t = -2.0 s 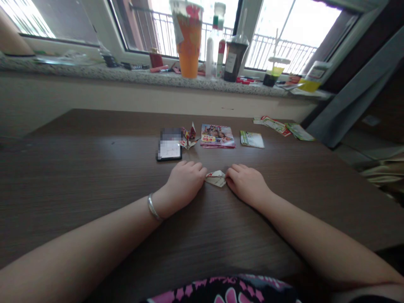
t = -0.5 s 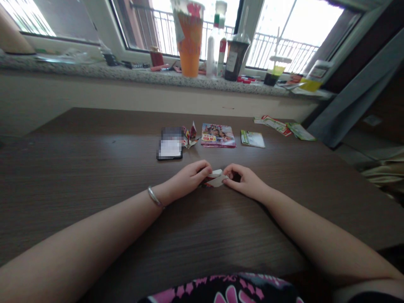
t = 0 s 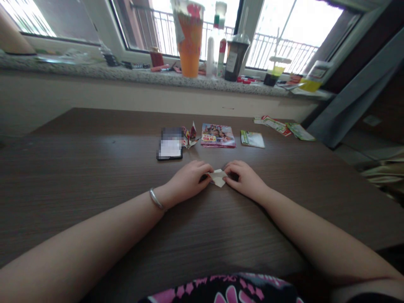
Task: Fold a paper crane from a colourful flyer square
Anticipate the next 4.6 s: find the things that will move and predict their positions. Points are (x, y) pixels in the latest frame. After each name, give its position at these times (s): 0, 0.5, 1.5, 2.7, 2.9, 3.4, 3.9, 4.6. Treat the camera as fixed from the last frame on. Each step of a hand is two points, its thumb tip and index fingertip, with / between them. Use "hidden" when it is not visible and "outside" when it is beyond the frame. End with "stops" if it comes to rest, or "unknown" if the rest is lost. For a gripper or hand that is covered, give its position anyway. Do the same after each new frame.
partly folded white and red flyer paper: (218, 178) (218, 177) (218, 178) (218, 178) (219, 177) (220, 177) (221, 169) (219, 174)
left hand: (210, 179)/(212, 177) (213, 177)/(210, 177) (203, 181)/(208, 183) (196, 177)/(198, 183) (200, 177)/(201, 180) (208, 179)/(211, 175) (215, 179)/(215, 160) (218, 175)/(221, 172)
right hand: (225, 179)/(225, 177) (222, 178)/(222, 176) (228, 180)/(224, 181) (223, 187)/(232, 181) (225, 186)/(231, 180) (230, 177)/(229, 177) (231, 173)/(230, 173) (223, 176)/(224, 176)

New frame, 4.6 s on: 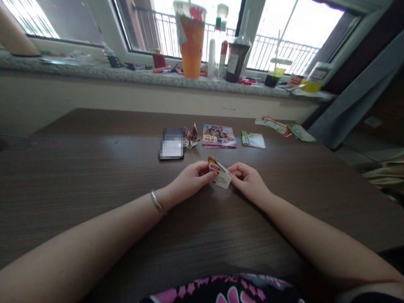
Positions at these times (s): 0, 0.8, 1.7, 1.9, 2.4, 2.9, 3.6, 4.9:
left hand: (219, 174)/(222, 172) (220, 174)/(218, 177) (217, 178)/(218, 182) (216, 177)/(214, 184) (218, 183)/(218, 184) (214, 176)/(206, 182) (213, 177)/(210, 173) (212, 178)/(213, 174)
right hand: (224, 176)/(225, 176) (220, 181)/(223, 183) (220, 180)/(225, 191) (222, 178)/(226, 190) (222, 175)/(227, 183) (223, 177)/(227, 183) (221, 177)/(222, 174) (222, 179)/(221, 174)

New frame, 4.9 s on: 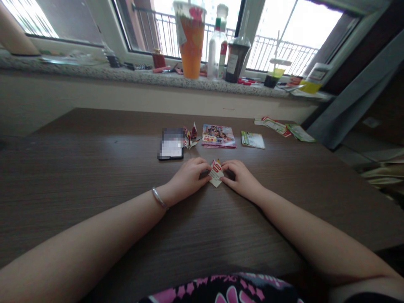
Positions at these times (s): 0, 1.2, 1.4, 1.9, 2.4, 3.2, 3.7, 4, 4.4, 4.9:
left hand: (211, 177)/(212, 174) (211, 179)/(216, 180) (211, 179)/(217, 179) (210, 182)/(214, 182) (208, 182)/(206, 183) (211, 178)/(214, 175) (212, 179)/(213, 172) (213, 182)/(213, 174) (213, 182)/(215, 172) (212, 179)/(214, 177)
right hand: (221, 179)/(220, 173) (226, 180)/(218, 180) (225, 180)/(218, 180) (227, 181)/(221, 180) (227, 181)/(225, 181) (226, 179)/(220, 171) (227, 180)/(220, 172) (226, 180)/(219, 171) (226, 179)/(221, 176) (230, 178)/(225, 177)

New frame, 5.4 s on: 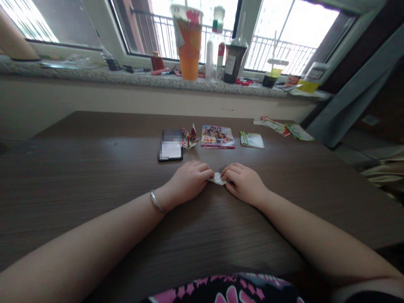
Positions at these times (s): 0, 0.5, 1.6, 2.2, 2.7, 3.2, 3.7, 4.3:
left hand: (209, 180)/(211, 179) (213, 185)/(213, 184) (210, 179)/(210, 177) (212, 182)/(213, 177) (214, 181)/(214, 171) (214, 181)/(214, 171) (215, 181)/(211, 168) (213, 181)/(214, 177)
right hand: (227, 181)/(223, 181) (225, 184)/(222, 184) (223, 183)/(221, 185) (220, 180)/(219, 178) (219, 181)/(218, 168) (220, 181)/(218, 167) (218, 182)/(217, 168) (219, 182)/(218, 179)

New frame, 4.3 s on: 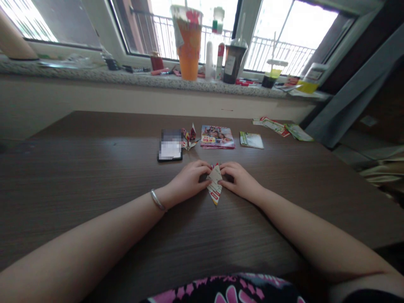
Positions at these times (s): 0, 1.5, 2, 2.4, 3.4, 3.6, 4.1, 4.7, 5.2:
left hand: (212, 181)/(214, 177) (210, 184)/(215, 182) (210, 181)/(214, 182) (209, 182)/(213, 183) (202, 184)/(206, 188) (203, 185)/(208, 189) (207, 187)/(214, 189) (209, 189)/(220, 188) (210, 186)/(213, 186)
right hand: (219, 183)/(217, 179) (221, 183)/(216, 182) (221, 181)/(217, 185) (222, 182)/(218, 185) (227, 183)/(222, 186) (228, 183)/(222, 185) (223, 185)/(219, 181) (222, 185)/(218, 177) (219, 188)/(216, 181)

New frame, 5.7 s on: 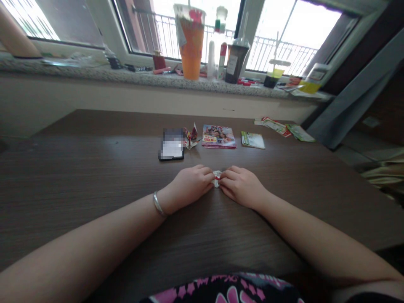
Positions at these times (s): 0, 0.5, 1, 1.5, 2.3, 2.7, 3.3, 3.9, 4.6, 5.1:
right hand: (221, 187)/(221, 185) (221, 184)/(223, 185) (219, 186)/(221, 186) (220, 185)/(222, 186) (221, 183)/(221, 185) (221, 182)/(223, 185) (222, 180)/(226, 183) stops

